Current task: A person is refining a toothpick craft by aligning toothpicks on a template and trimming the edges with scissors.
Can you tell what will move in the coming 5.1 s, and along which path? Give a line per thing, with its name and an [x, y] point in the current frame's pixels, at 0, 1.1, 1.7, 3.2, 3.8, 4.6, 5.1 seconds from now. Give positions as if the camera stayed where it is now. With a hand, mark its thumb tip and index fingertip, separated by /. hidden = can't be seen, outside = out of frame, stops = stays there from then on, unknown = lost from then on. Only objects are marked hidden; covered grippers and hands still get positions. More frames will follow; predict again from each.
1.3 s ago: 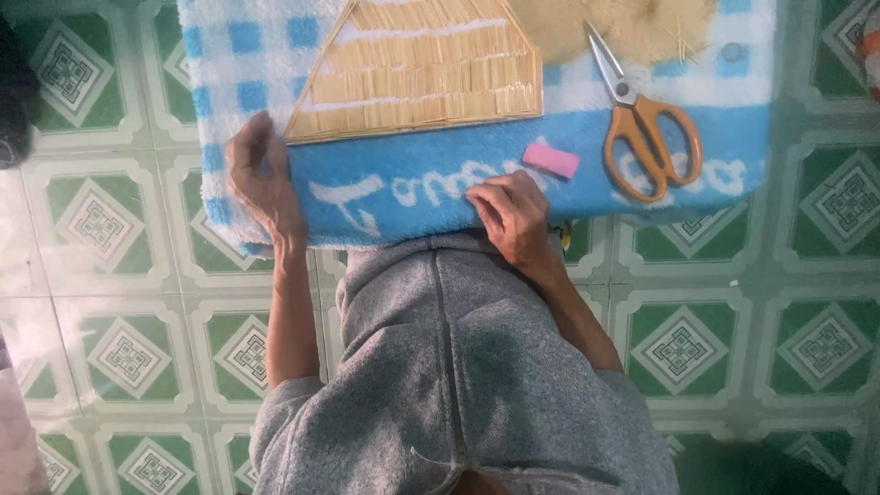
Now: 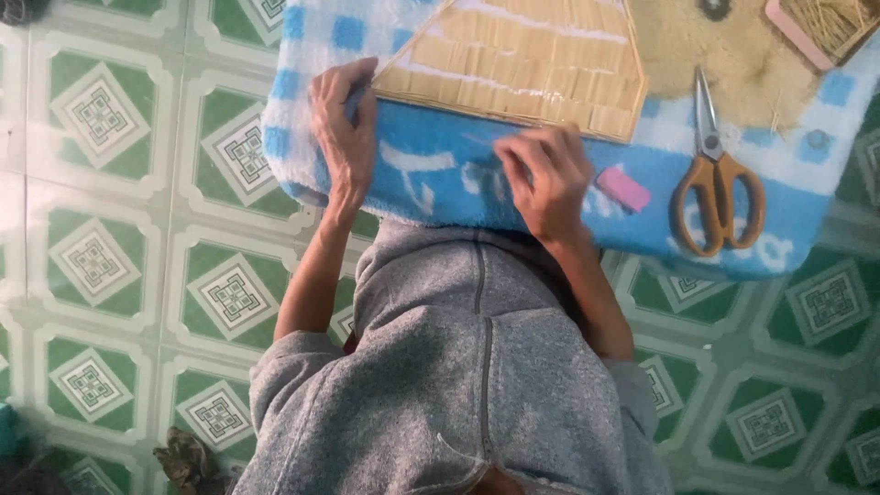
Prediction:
thin wooden toothpick: [483, 140] [401, 95] [402, 97] [406, 100] [406, 101] [405, 107] [405, 125]
left hand: [372, 90]/[375, 64] [378, 96]/[375, 78] [372, 93]/[374, 74] [394, 100]/[390, 89] [394, 99]/[390, 88] [386, 101]/[376, 93] [384, 123]/[381, 119]
right hand: [499, 144]/[501, 147] [419, 80]/[429, 89] [423, 82]/[436, 92] [409, 90]/[417, 91] [407, 91]/[419, 94] [410, 109]/[427, 111] [413, 118]/[431, 120]

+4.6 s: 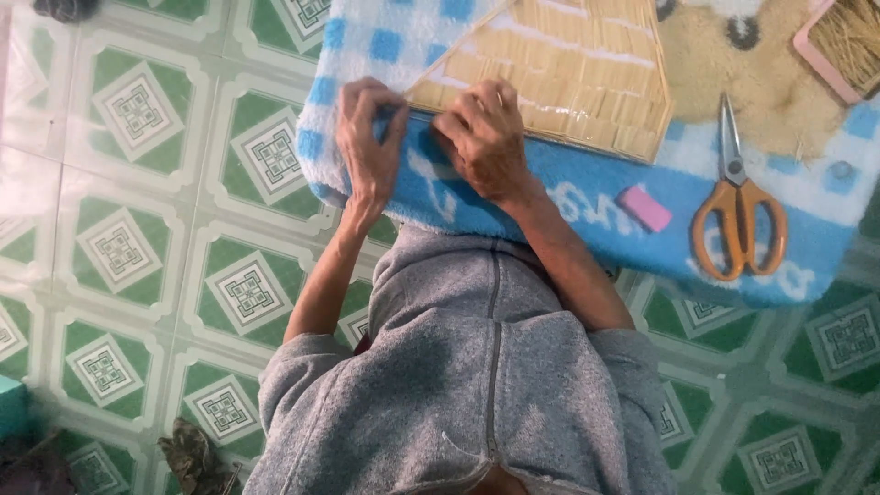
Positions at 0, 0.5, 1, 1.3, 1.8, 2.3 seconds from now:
thin wooden toothpick: [425, 114] [425, 132] [434, 111] stops
left hand: [407, 108]/[399, 100] [404, 129]/[401, 125] [421, 117]/[416, 92] [424, 113]/[421, 96] [419, 107]/[420, 97] [419, 108]/[417, 94]
right hand: [430, 116]/[446, 119] [433, 125]/[449, 128] [442, 97]/[456, 105] [443, 94]/[455, 103] [435, 99]/[445, 100] [439, 105]/[455, 107]

